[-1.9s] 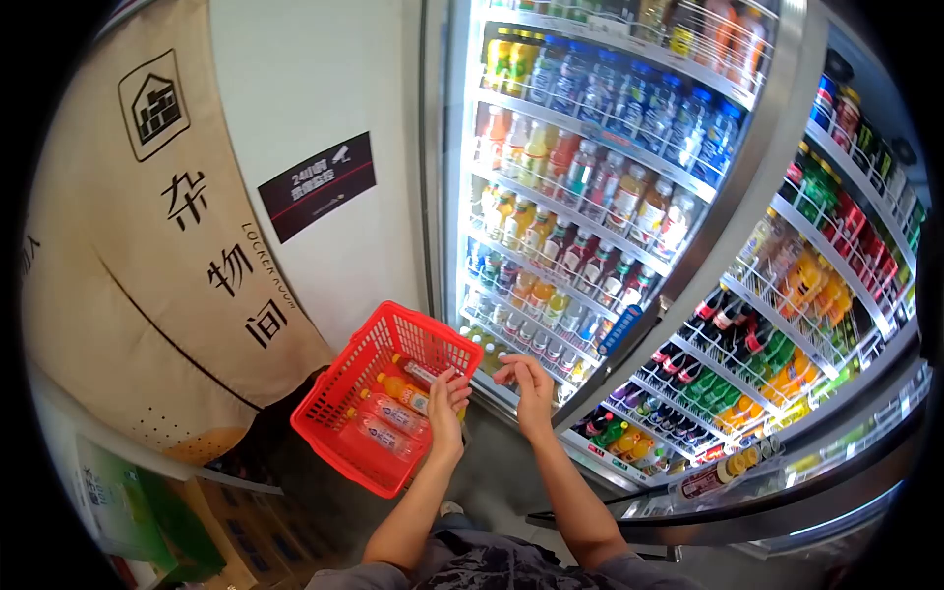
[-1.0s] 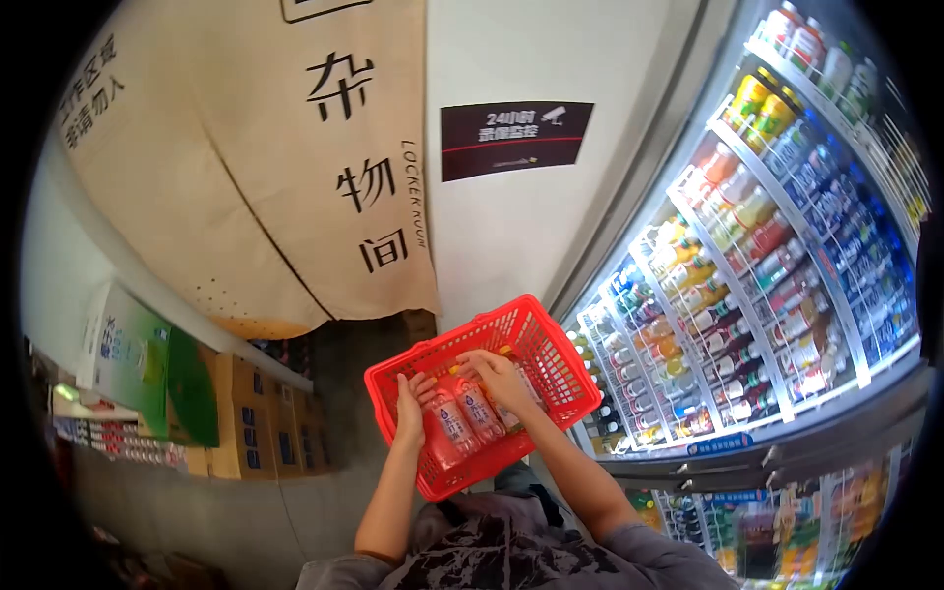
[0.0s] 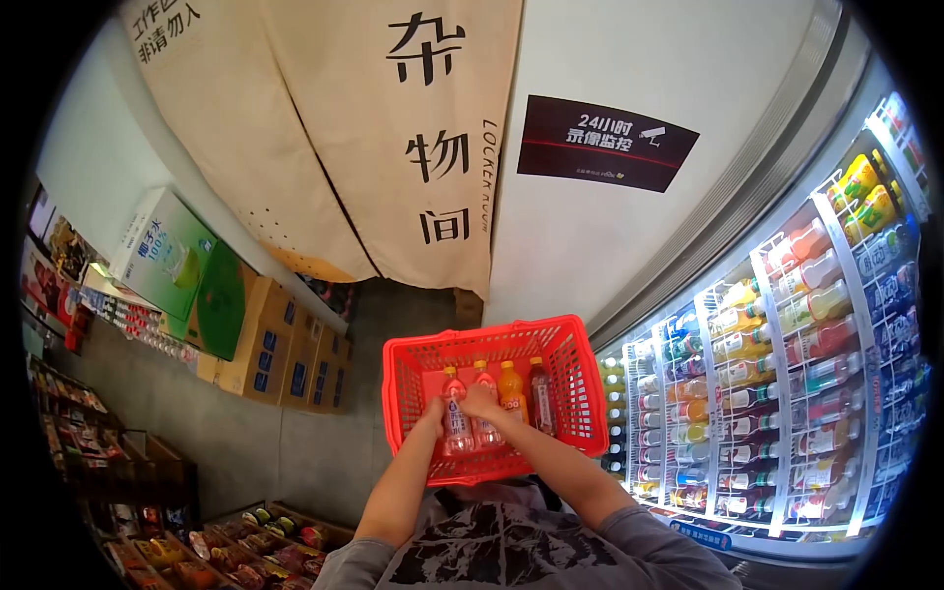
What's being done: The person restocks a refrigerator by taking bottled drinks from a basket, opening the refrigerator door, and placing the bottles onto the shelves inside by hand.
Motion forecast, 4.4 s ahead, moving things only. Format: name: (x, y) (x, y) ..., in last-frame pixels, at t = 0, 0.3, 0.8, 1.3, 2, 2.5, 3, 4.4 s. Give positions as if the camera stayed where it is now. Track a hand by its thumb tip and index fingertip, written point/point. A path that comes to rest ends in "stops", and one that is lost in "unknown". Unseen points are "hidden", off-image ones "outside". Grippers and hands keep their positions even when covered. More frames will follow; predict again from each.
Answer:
clear soda water bottle with yellow cap: (456, 412) (457, 410) (457, 406) (480, 411) (630, 530) outside outside outside
left hand: (443, 394)/(460, 403) (442, 385)/(461, 399) (442, 381)/(459, 396) (469, 382)/(482, 396) (621, 534)/(636, 509) outside/(688, 584) outside/(676, 589) outside
right hand: (455, 399)/(468, 399) (455, 399)/(468, 395) (463, 394)/(472, 390) (487, 413)/(492, 393) (636, 536)/(653, 513) outside (705, 579)/(703, 588) outside

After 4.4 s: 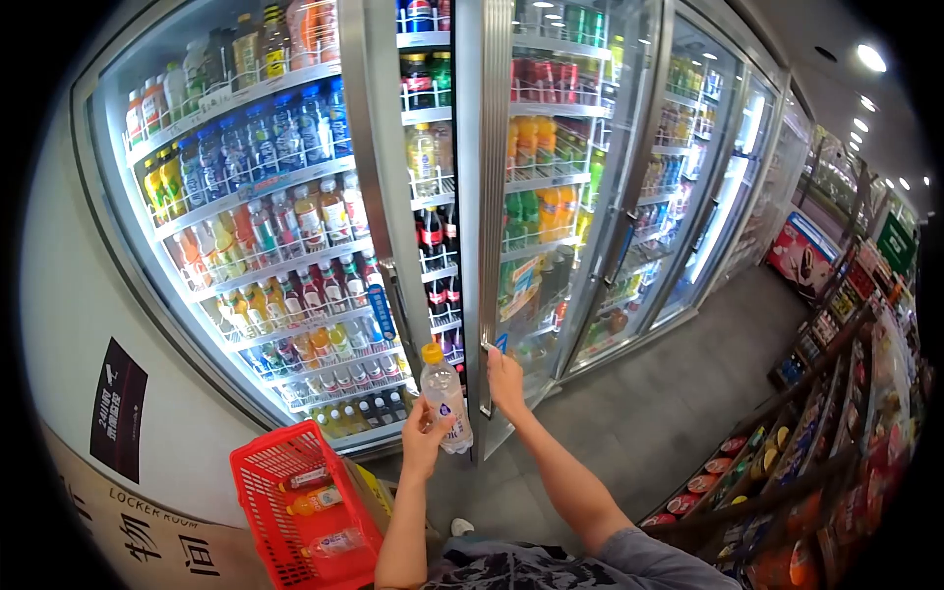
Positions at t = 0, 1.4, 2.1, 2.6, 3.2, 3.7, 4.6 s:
clear soda water bottle with yellow cap: (444, 401) (647, 396) (512, 260) (477, 195) (461, 141) (458, 142) (450, 153)
glass refrigerator door with steel frame: (553, 229) (695, 278) (715, 215) stops
left hand: (453, 419)/(435, 391) (653, 414)/(642, 385) (513, 266)/(506, 252) (480, 200)/(473, 185) (465, 148)/(452, 131) (457, 151)/(446, 139) (458, 177)/(451, 162)
right hand: (492, 350)/(489, 366) (741, 397)/(744, 391) (523, 261)/(526, 256) (496, 210)/(492, 190) (474, 153)/(475, 134) (467, 158)/(469, 139) (474, 176)/(481, 156)

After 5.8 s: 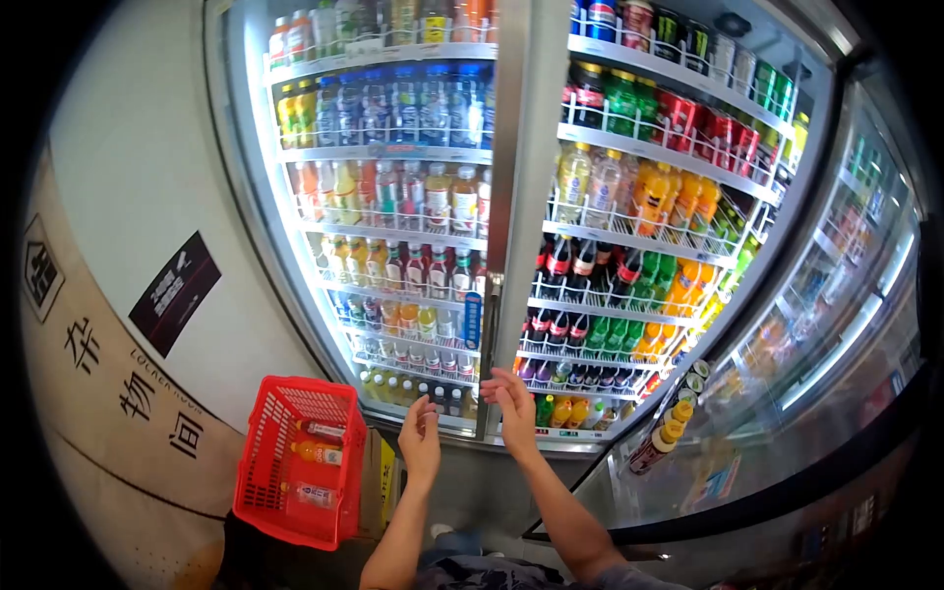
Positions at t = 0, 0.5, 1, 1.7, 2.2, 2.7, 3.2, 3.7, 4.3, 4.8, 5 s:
clear soda water bottle with yellow cap: (310, 494) (310, 494) (310, 494) (305, 491) (292, 480) (268, 430) (354, 344) (470, 297) (453, 319) (429, 366) (433, 382)
glass refrigerator door with steel frame: (782, 361) (782, 361) (782, 361) (782, 361) (782, 361) (782, 361) (782, 361) (782, 361) (651, 228) (649, 243) (657, 269)
left hand: (433, 415)/(425, 398) (285, 443)/(277, 432) (251, 493)/(256, 484) (288, 488)/(297, 483) (284, 481)/(294, 474) (264, 436)/(269, 431) (352, 361)/(349, 343) (474, 327)/(459, 294) (453, 344)/(444, 311) (431, 396)/(428, 355) (433, 409)/(432, 367)
right hand: (499, 389)/(495, 372) (333, 387)/(323, 383) (261, 436)/(257, 437) (295, 488)/(316, 493) (284, 474)/(297, 478) (281, 428)/(286, 424) (366, 344)/(373, 337) (533, 288)/(538, 289) (489, 309)/(513, 314) (515, 315)/(512, 336) (524, 341)/(514, 359)

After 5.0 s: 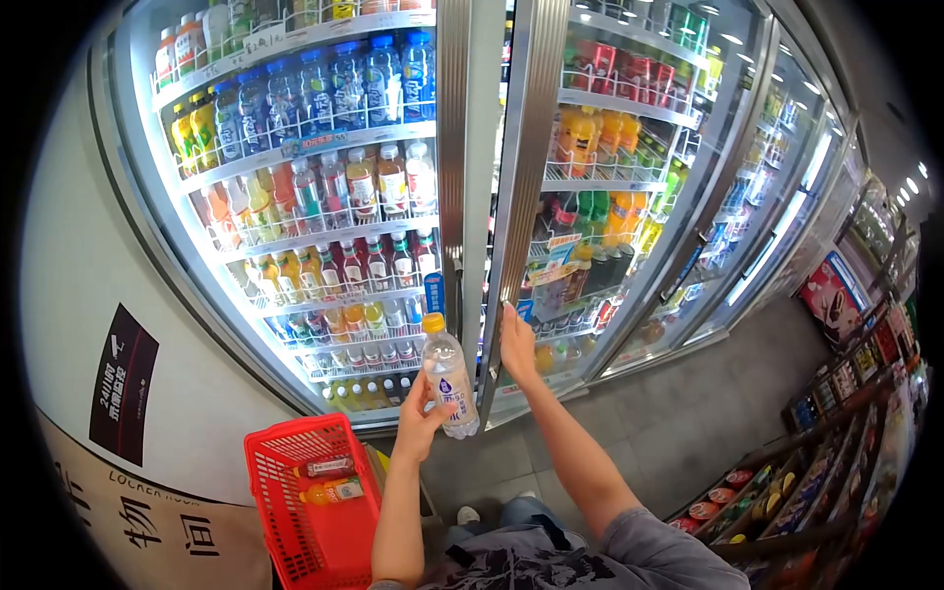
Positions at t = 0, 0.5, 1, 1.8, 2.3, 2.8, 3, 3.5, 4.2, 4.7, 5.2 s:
clear soda water bottle with yellow cap: (448, 379) (527, 411) (626, 450) (690, 387) (610, 265) (598, 217) (593, 189) (571, 126) (559, 136) stops
glass refrigerator door with steel frame: (608, 206) (644, 242) (694, 300) (783, 289) stops
left hand: (456, 407)/(432, 364) (540, 446)/(517, 394) (636, 484)/(622, 433) (690, 415)/(681, 369) (615, 282)/(601, 254) (600, 229)/(588, 208) (591, 198)/(585, 178) (569, 134)/(565, 118) (558, 149)/(556, 135) (568, 225)/(567, 215) (562, 281)/(561, 267)
right hand: (510, 307)/(502, 328) (577, 383)/(569, 405) (696, 450)/(688, 453) (711, 402)/(726, 381) (624, 276)/(629, 256) (609, 229)/(615, 210) (606, 201)/(614, 182) (582, 140)/(588, 124) (565, 148)/(573, 142) (583, 217)/(592, 205) (596, 292)/(595, 276)

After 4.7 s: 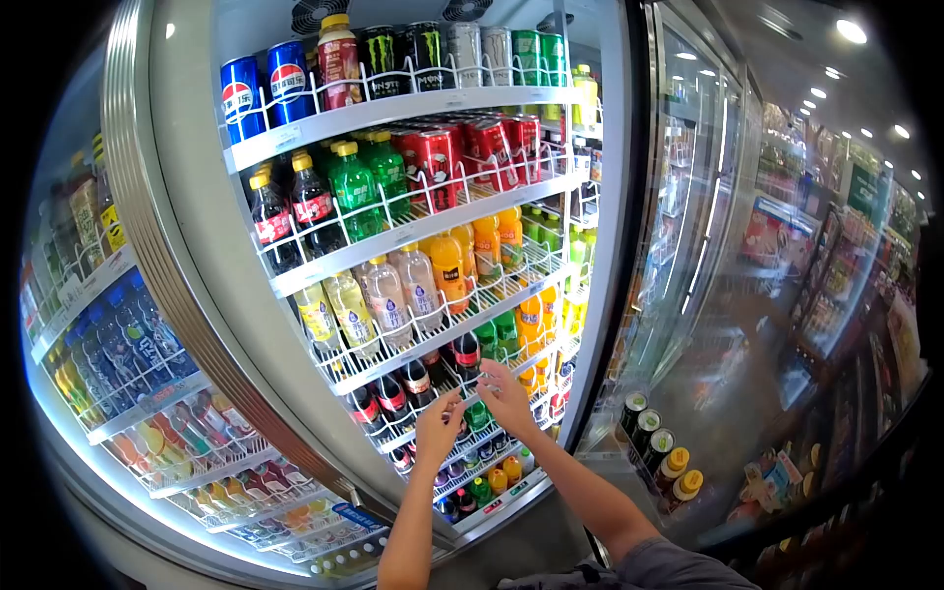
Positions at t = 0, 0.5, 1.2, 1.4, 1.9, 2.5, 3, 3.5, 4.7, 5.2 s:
orange juice bottle: outside outside outside outside outside outside outside outside (386, 570) (382, 584)
glass refrigerator door with steel frame: (752, 295) (752, 295) (752, 295) (752, 295) (752, 295) (752, 295) (752, 295) (752, 295) (752, 295) (484, 301)
left hand: (463, 407)/(457, 392) (470, 508)/(464, 491) outside outside unknown
right hand: (479, 388)/(485, 364) (521, 490)/(514, 468) outside outside outside outside outside outside (394, 521)/(403, 496) (361, 514)/(390, 504)

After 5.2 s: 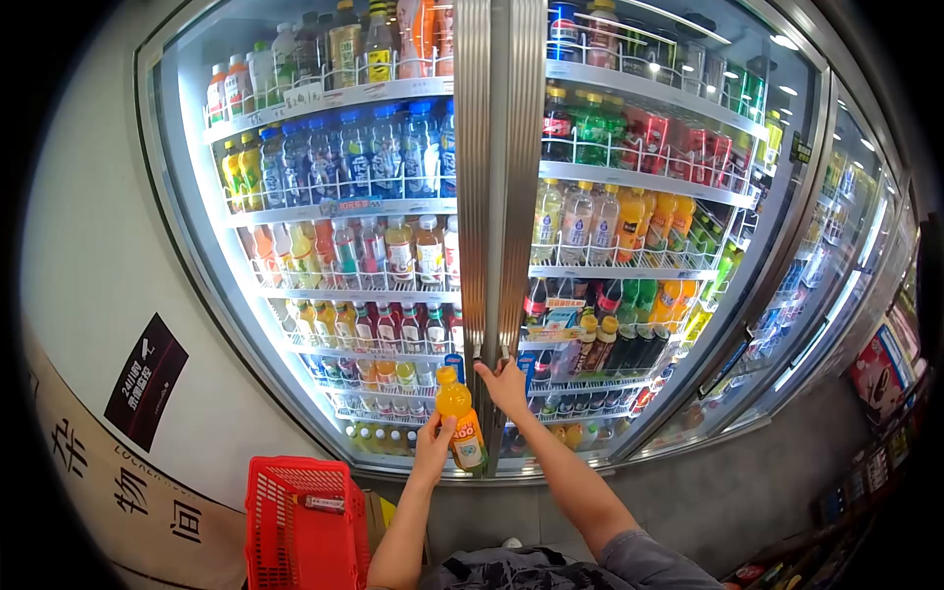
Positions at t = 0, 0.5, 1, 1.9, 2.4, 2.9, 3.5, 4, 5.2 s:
orange juice bottle: (460, 422) (445, 444) (459, 482) outside (683, 567) (687, 439) (682, 336) (696, 259) (677, 220)
glass refrigerator door with steel frame: (642, 263) (629, 286) (650, 319) (759, 434) (826, 402) stops
left hand: (452, 417)/(456, 407) (437, 442)/(445, 434) (449, 477)/(459, 462) outside/(624, 578) (682, 565)/(684, 554) (684, 437)/(681, 426) (677, 336)/(675, 326) (692, 263)/(688, 250) (676, 226)/(668, 221)
right hand: (475, 365)/(499, 371) (506, 372)/(503, 392) (530, 433)/(521, 446) (715, 589)/(709, 584) (733, 581)/(739, 575) (698, 441)/(705, 419) (689, 339)/(699, 318) (703, 269)/(714, 248) (682, 230)/(685, 225)

